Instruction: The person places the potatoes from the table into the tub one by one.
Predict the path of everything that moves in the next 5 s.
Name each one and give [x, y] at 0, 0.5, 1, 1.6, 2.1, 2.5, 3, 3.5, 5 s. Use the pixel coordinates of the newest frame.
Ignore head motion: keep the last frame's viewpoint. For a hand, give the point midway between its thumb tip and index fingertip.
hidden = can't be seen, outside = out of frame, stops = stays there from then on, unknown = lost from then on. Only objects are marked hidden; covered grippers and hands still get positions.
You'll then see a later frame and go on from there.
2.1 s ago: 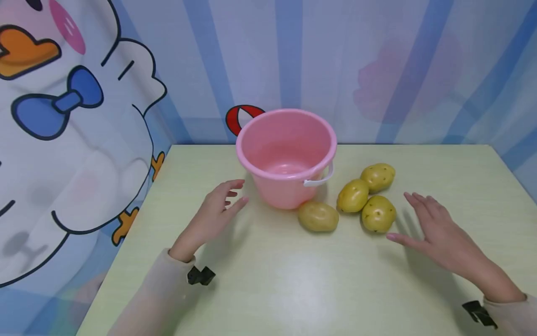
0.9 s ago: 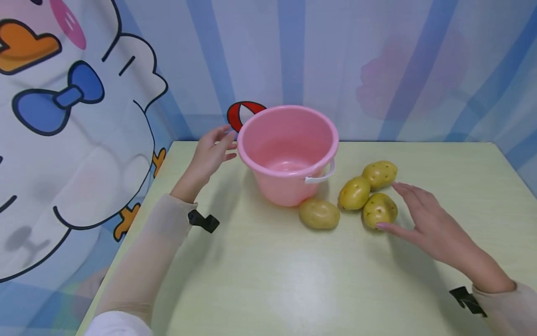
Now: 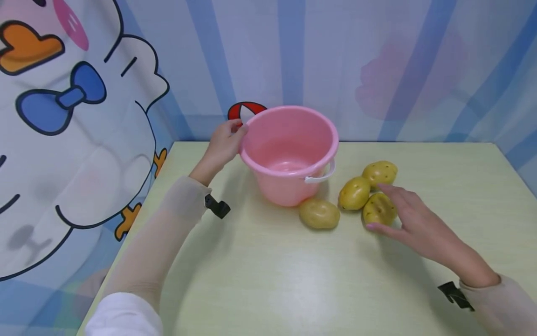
smooth tan potato: [320, 214] [320, 214] [320, 214] [320, 214] [315, 213] [313, 214] [313, 214] [313, 217] [353, 193]
right hand: [363, 201] [352, 202] [331, 204] [317, 207] [310, 210] [308, 209] [307, 210] [308, 212] [344, 194]

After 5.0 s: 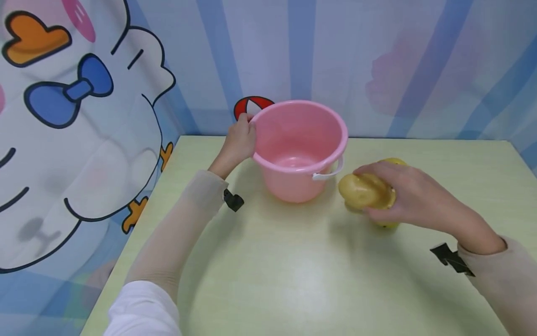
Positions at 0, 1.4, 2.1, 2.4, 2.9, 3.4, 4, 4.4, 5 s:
smooth tan potato: [363, 191] [327, 127] [310, 123] [300, 124] [292, 122] [287, 159] stops
right hand: [353, 192] [320, 134] [305, 130] [297, 132] [292, 131] [294, 128] [299, 130] [303, 128] [314, 123]

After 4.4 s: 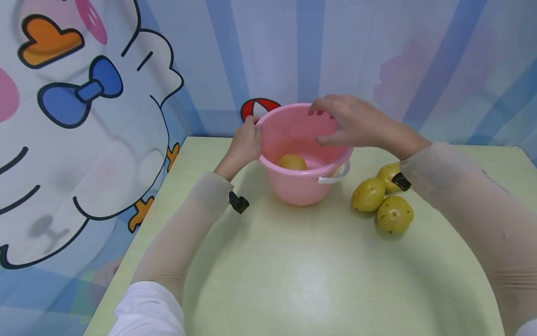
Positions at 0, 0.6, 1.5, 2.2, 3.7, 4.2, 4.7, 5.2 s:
right hand: [309, 132] [321, 126] [341, 131] [357, 144] [376, 185] [377, 196] [376, 202] [373, 206]

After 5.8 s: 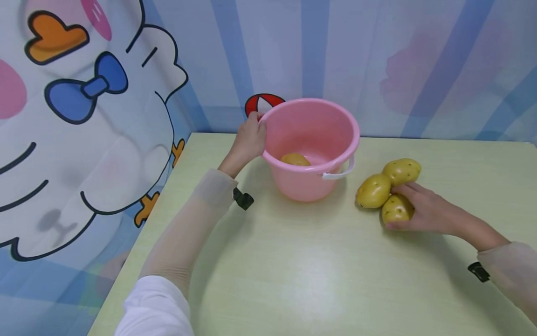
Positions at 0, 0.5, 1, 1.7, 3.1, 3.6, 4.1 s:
round speckled yellow potato: [398, 212] [399, 212] [403, 209] [411, 199] [395, 134] [359, 117] [338, 115]
right hand: [379, 205] [380, 205] [383, 203] [391, 195] [373, 139] [340, 125] [322, 123]

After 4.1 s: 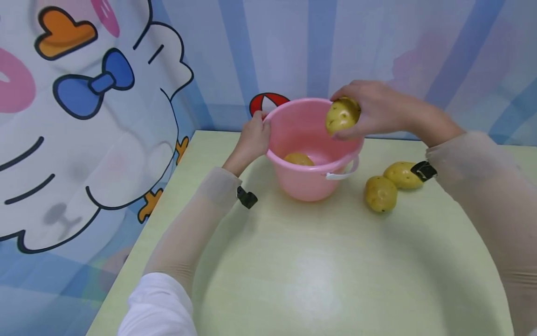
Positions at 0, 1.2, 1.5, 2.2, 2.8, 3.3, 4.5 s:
round speckled yellow potato: [343, 117] [318, 154] stops
right hand: [327, 124] [332, 122] [335, 123] [347, 126] [358, 133] [362, 149] [362, 183]

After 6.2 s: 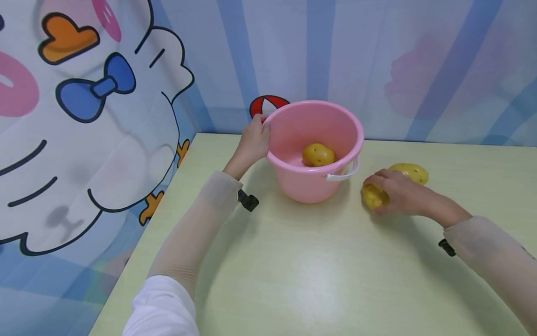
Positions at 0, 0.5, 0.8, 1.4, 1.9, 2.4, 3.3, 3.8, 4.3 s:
oval golden potato: [375, 196] [374, 196] [374, 198] [374, 199] [375, 197] [386, 181] [397, 135] [361, 116] [330, 149]
right hand: [360, 196] [360, 198] [359, 198] [359, 200] [362, 198] [372, 185] [377, 144] [346, 126] [327, 117]

